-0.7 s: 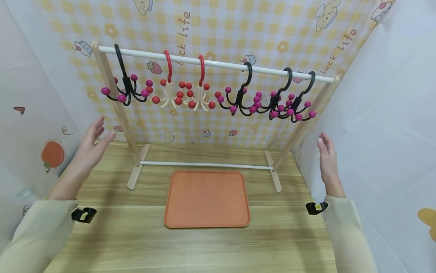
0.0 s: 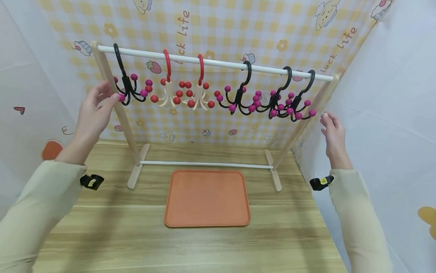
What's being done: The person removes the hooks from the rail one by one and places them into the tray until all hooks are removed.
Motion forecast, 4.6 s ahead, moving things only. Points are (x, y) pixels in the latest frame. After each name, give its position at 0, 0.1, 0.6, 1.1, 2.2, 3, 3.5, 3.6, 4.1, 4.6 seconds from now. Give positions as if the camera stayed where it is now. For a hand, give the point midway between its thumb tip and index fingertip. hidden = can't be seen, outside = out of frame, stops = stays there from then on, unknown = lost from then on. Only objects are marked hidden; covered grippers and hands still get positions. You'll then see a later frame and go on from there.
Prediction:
black hook with magenta balls: (127, 83) (127, 83) (127, 83) (128, 84) (132, 86) (126, 80) (132, 107) (135, 114) (151, 134) (166, 150)
left hand: (108, 86) (110, 81) (118, 68) (123, 59) (121, 48) (109, 38) (123, 72) (126, 80) (145, 110) (162, 131)
right hand: (324, 113) (325, 110) (320, 98) (320, 94) stops

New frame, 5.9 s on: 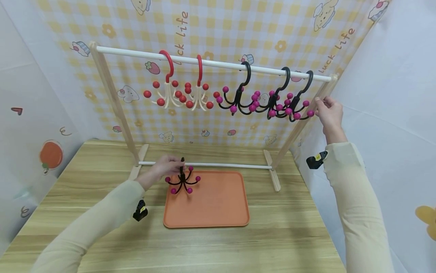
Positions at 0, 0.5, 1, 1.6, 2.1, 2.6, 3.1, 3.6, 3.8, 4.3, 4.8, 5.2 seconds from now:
left hand: (181, 165) (182, 167) (181, 169) (174, 152) (173, 137) (174, 117) (169, 92) (162, 70) (160, 68) (166, 66) (170, 63) (169, 62)

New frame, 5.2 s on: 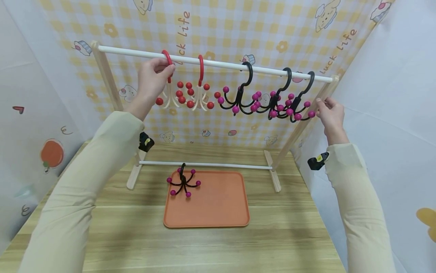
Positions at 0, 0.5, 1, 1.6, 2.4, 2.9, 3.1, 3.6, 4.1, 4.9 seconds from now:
cream hook with red balls: (169, 88) (164, 85) (156, 79) (152, 98) (168, 131) (183, 143) (190, 147) (200, 155) (208, 165) (210, 178)
left hand: (171, 62) (165, 58) (154, 50) (150, 69) (165, 108) (180, 122) (187, 127) (200, 136) (210, 148) (212, 165)

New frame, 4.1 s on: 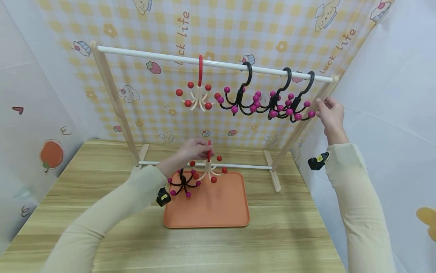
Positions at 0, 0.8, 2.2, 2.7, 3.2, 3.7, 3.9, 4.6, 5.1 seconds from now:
cream hook with red balls: (208, 165) (211, 178) (208, 183) stops
left hand: (210, 149) (212, 165) (209, 171) (200, 156) (178, 131) (161, 116) (153, 110) (120, 84) (105, 75)

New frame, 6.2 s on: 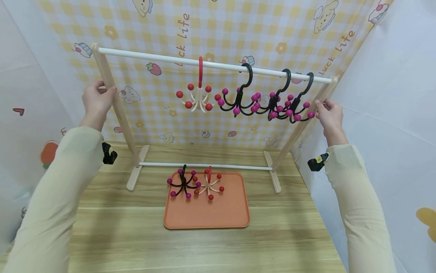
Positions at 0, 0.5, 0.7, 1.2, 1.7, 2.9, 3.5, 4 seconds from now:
right hand: (317, 99) (320, 98) (327, 92) (338, 81) (297, 94) (220, 92) (204, 83) (195, 77)

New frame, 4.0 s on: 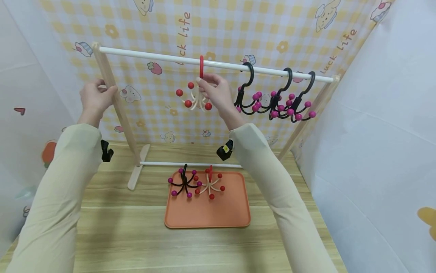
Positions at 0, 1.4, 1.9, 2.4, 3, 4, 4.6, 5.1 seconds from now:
cream hook with red balls: (200, 92) (196, 107) (195, 133) (206, 150) (218, 159) (233, 176) (234, 185) (234, 186)
right hand: (196, 76) (193, 83) (196, 109) (204, 128) (221, 139) (235, 162) (235, 173) (236, 174)

